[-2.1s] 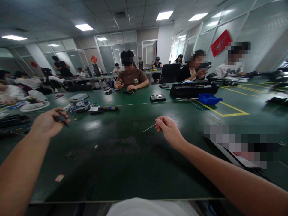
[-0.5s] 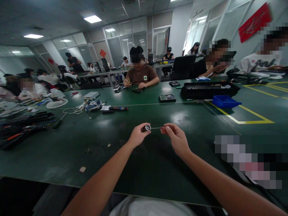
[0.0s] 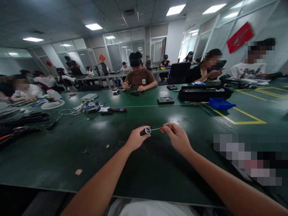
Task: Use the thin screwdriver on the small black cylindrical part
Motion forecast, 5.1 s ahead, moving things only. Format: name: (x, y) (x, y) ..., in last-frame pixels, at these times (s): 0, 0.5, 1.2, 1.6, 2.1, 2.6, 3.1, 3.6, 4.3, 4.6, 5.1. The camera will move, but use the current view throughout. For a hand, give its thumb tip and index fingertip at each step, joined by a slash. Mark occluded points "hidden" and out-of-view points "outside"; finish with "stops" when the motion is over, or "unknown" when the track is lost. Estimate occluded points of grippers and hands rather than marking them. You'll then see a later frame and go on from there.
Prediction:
right hand: (164, 126)/(163, 127) (164, 130)/(161, 132) (163, 130)/(161, 130) (164, 128)/(162, 128) (167, 124)/(164, 127) (164, 126)/(162, 130) (162, 130)/(160, 133) stops

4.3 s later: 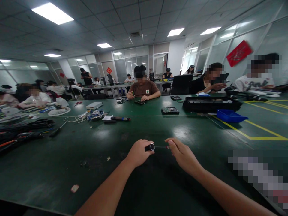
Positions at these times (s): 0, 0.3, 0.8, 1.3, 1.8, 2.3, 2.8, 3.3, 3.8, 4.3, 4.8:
thin red-handled screwdriver: (166, 147) (166, 146) (166, 147) (166, 145) (167, 146) (167, 146) (171, 143) (168, 144) (167, 146) stops
right hand: (169, 142)/(165, 142) (168, 143)/(165, 141) (169, 141)/(165, 143) (169, 143)/(166, 140) (170, 142)/(167, 142) (169, 141)/(167, 144) (174, 137)/(172, 141) (171, 139)/(170, 142) (170, 143)/(168, 144) (170, 142)/(165, 145) (170, 143)/(166, 141)

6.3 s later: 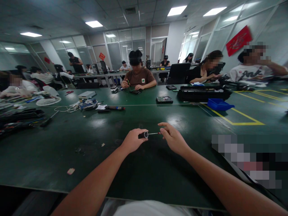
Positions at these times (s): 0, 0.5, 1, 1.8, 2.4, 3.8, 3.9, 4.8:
right hand: (161, 128)/(158, 125) (164, 123)/(162, 127) (162, 124)/(160, 127) (159, 130)/(158, 130) (160, 129)/(156, 130) (159, 130)/(158, 127) (160, 129)/(157, 128) (162, 125)/(160, 127)

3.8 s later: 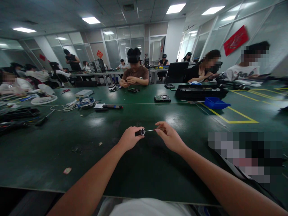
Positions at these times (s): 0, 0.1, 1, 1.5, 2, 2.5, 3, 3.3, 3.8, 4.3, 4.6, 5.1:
left hand: (143, 137)/(145, 129) (144, 137)/(146, 130) (144, 135)/(145, 128) (145, 135)/(145, 127) (145, 136)/(146, 128) (146, 136)/(147, 128) (145, 136)/(146, 129) (146, 137)/(147, 130) (148, 141)/(150, 132) (148, 140)/(150, 132) stops
right hand: (156, 129)/(155, 126) (157, 127)/(155, 127) (159, 124)/(158, 126) (159, 124)/(158, 126) (157, 128)/(156, 127) (157, 129)/(155, 127) (159, 129)/(156, 123) (158, 128)/(156, 126) (158, 128)/(157, 127) (159, 127)/(157, 125) (161, 125)/(158, 124) (158, 127)/(158, 126)

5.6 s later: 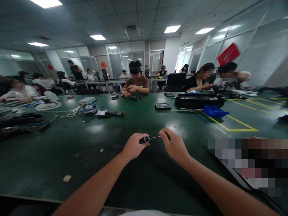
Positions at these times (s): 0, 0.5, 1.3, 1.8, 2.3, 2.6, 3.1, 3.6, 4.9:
right hand: (161, 133)/(159, 134) (165, 127)/(163, 131) (162, 129)/(161, 132) (161, 131)/(159, 136) (160, 133)/(156, 134) (160, 134)/(156, 130) (162, 132)/(159, 127) (164, 128)/(163, 132) (161, 133)/(160, 135)

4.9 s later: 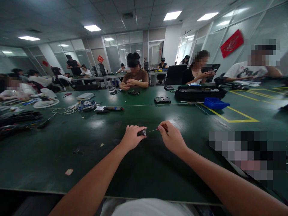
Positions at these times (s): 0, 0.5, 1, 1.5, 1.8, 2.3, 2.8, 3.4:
black cylindrical part with silver rim: (142, 133) (142, 133) (138, 126) (138, 130) (141, 138) (142, 140) (144, 142) (137, 131)
small dark round insert: hidden hidden (145, 141) (145, 141) (145, 141) (146, 141) (148, 142) (142, 131)
left hand: (145, 136)/(147, 128) (145, 137)/(147, 129) (143, 129)/(142, 125) (146, 129)/(145, 131) (148, 143)/(146, 137) (147, 145)/(147, 140) (149, 144)/(149, 141) (146, 133)/(145, 134)

